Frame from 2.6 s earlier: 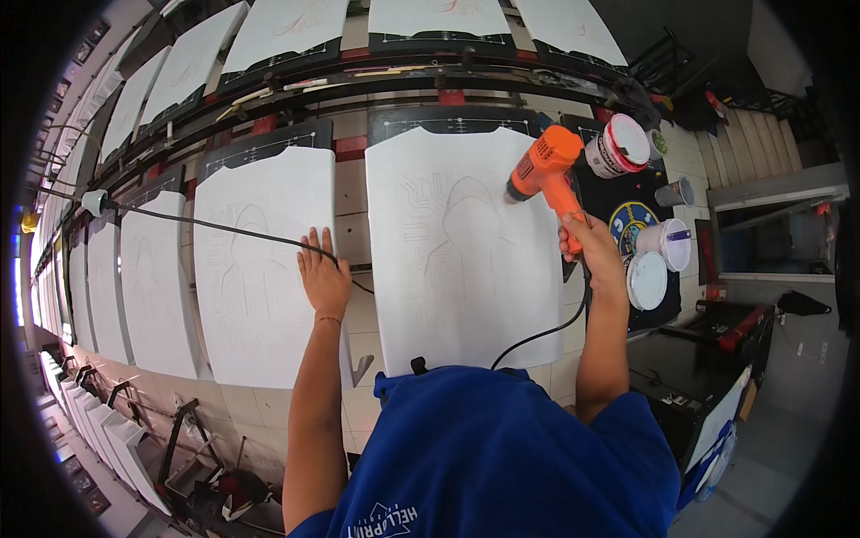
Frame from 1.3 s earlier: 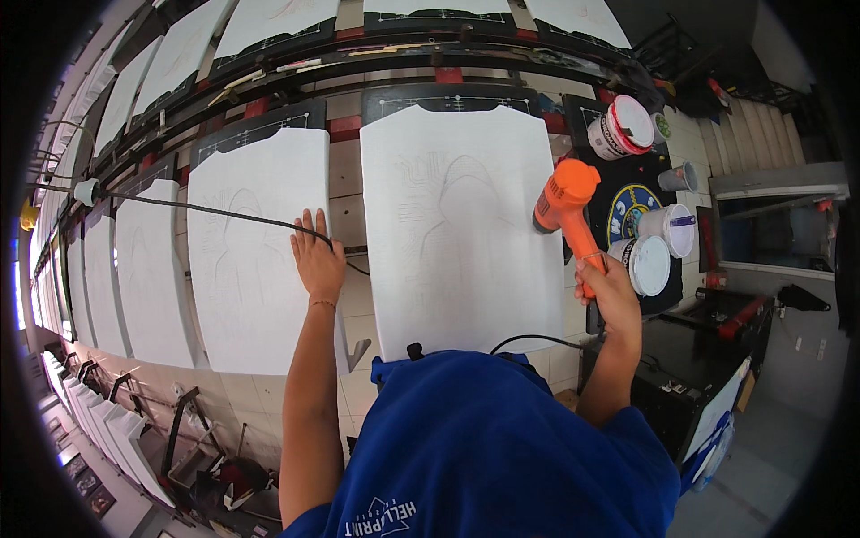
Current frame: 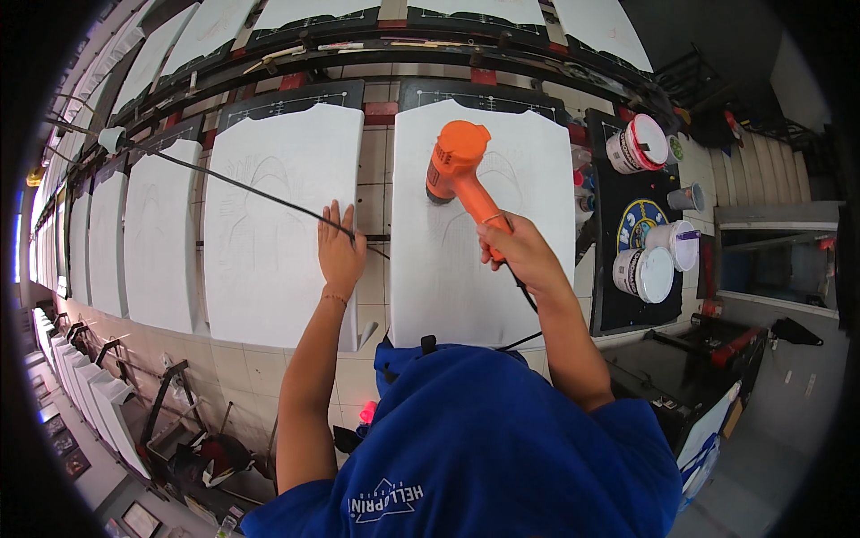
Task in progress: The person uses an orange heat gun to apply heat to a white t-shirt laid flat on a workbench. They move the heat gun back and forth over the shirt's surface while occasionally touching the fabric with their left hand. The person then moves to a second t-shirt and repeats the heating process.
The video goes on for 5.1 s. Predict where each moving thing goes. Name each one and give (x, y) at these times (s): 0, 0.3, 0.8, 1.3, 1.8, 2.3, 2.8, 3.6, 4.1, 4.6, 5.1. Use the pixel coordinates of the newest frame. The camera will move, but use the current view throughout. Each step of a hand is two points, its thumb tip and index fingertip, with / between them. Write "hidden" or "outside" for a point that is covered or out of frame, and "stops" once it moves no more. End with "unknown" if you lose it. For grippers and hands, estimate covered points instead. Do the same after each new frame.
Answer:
orange corded heat gun: (460, 164) (446, 205) (478, 191) (576, 207) (470, 200) (592, 222) (505, 214) (467, 225) (592, 245) (479, 237) (588, 254)
left hand: (355, 232)/(350, 207) (355, 301)/(355, 279) (354, 316)/(348, 292) (354, 317)/(348, 294) (353, 316)/(347, 292) (353, 317)/(347, 293) (352, 316)/(346, 292) (352, 315)/(345, 291) (353, 316)/(345, 291) (357, 300)/(347, 273) (356, 294)/(344, 268)
right hand: (480, 227)/(482, 235) (474, 268)/(473, 273) (490, 255)/(490, 259) (574, 256)/(569, 261) (490, 263)/(487, 267) (588, 267)/(582, 270) (519, 275)/(514, 278) (491, 290)/(487, 292) (589, 292)/(584, 293) (499, 303)/(495, 307) (587, 306)/(580, 306)

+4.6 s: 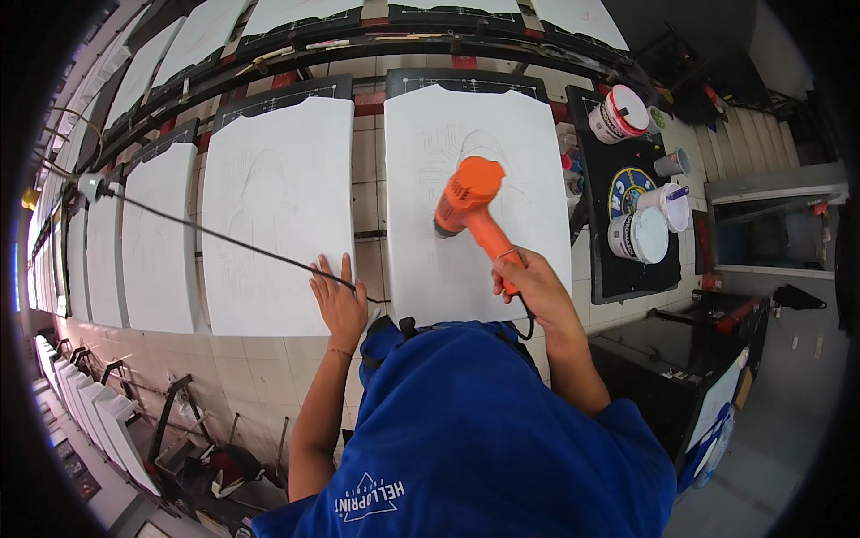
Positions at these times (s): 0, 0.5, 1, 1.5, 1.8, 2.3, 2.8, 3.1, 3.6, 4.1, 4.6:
orange corded heat gun: (470, 199) (579, 211) (463, 214) (590, 222) (504, 218) (435, 236) (454, 219) (455, 265) (480, 262) (501, 251) (524, 232)
right hand: (497, 261)/(494, 267) (585, 261)/(578, 264) (496, 271)/(492, 275) (600, 271)/(594, 276) (535, 273)/(529, 277) (480, 292)/(478, 293) (492, 278)/(492, 279) (507, 313)/(505, 313) (528, 308)/(527, 308) (545, 301)/(542, 302) (559, 289)/(556, 291)

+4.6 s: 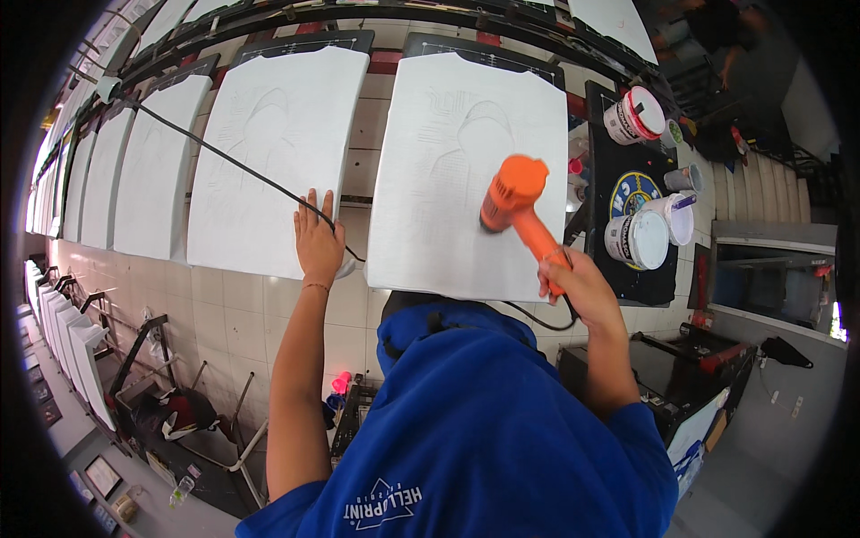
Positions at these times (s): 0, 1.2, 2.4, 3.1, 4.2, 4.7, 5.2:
orange corded heat gun: (515, 198) (554, 227) (573, 202) (561, 187) (548, 142) (488, 158) (471, 127)
left hand: (333, 223)/(328, 193) (345, 282)/(349, 280) (390, 277)/(403, 266) (455, 190)/(457, 157) (448, 236)/(457, 203) (417, 212)/(426, 183) (255, 217)/(282, 192)
right hand: (543, 264)/(540, 268) (573, 289)/(568, 294) (574, 257)/(565, 263) (566, 241)/(557, 250) (543, 197)/(537, 205) (507, 220)/(501, 226) (488, 188)/(485, 194)

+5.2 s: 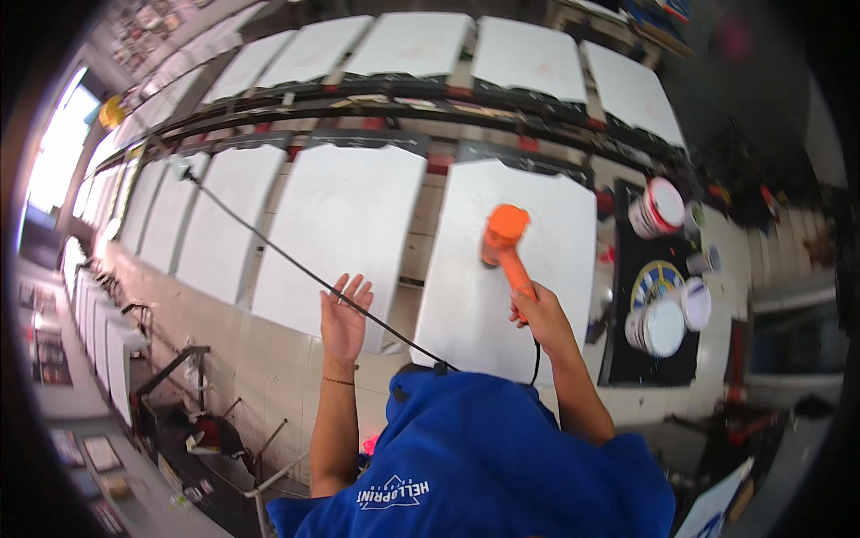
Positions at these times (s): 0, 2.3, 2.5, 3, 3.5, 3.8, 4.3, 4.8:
orange corded heat gun: (505, 241) (87, 298) (84, 315) (87, 370) (101, 405) (105, 408) (103, 399) (101, 397)
left hand: (326, 292)/(350, 276) (66, 373)/(68, 381) (66, 371)/(69, 382) (98, 360)/(105, 369) (171, 322)/(177, 322) (188, 292)/(191, 293) (184, 290)/(185, 291) (101, 381)/(106, 383)
right hand: (515, 292)/(514, 296) (88, 295)/(95, 295) (84, 308)/(90, 310) (84, 356)/(89, 355) (99, 394)/(102, 392) (102, 394)/(105, 392) (98, 386)/(101, 383) (97, 384)/(99, 381)

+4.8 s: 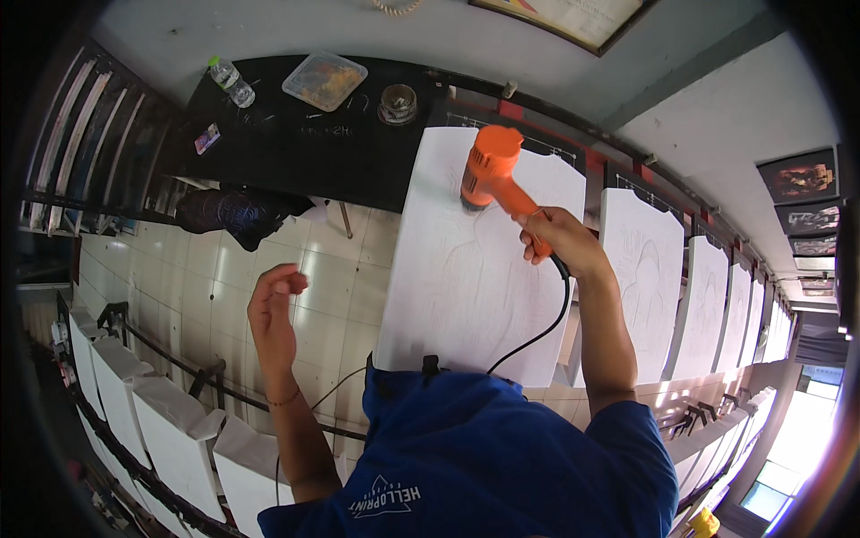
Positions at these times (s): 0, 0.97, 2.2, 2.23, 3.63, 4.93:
orange corded heat gun: (492, 171) (476, 187) (524, 166) (530, 165) (580, 184) (575, 226)
left hand: (284, 289)/(299, 278) (339, 314)/(337, 294) (419, 231)/(399, 206) (419, 232)/(399, 206) (452, 200)/(440, 170) (453, 202)/(444, 175)
right hand: (516, 212)/(520, 225) (501, 238)/(500, 249) (543, 212)/(542, 226) (543, 212)/(543, 227) (589, 228)/(583, 240) (590, 275)/(583, 283)

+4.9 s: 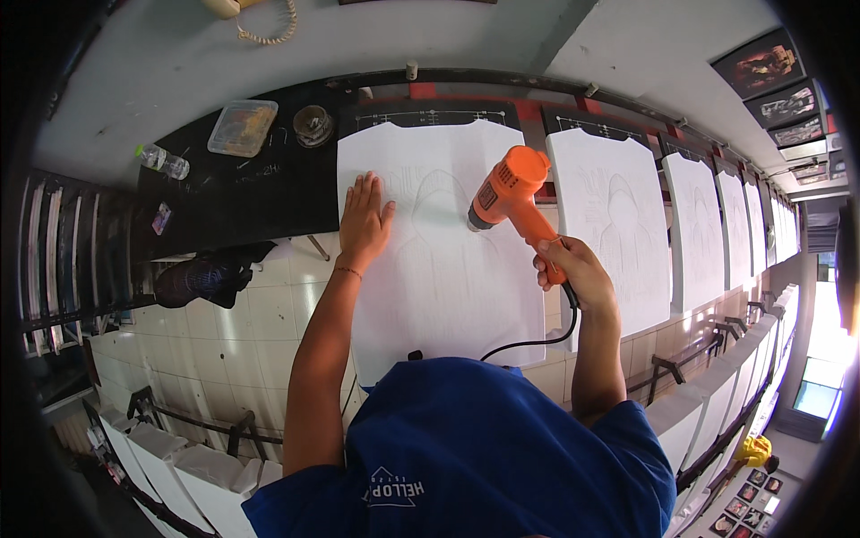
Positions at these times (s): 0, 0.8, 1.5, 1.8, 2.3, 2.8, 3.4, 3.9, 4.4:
orange corded heat gun: (512, 191) (495, 201) (369, 260) (420, 217) (546, 220) (427, 233) (453, 243) (531, 250) (407, 270)
left hand: (390, 202)/(375, 177) (372, 265)/(348, 241) (359, 344)/(344, 325) (358, 342)/(349, 324) (363, 336)/(365, 330) (378, 356)/(379, 352) (376, 356)/(381, 353) (377, 355)/(377, 364) (375, 355)/(379, 352)
right hand: (542, 241)/(539, 251) (516, 258)/(513, 267) (420, 299)/(426, 306) (449, 275)/(453, 280) (553, 268)/(546, 271) (454, 289)/(453, 293) (472, 306)/(468, 311) (538, 306)/(534, 309) (433, 333)/(430, 330)

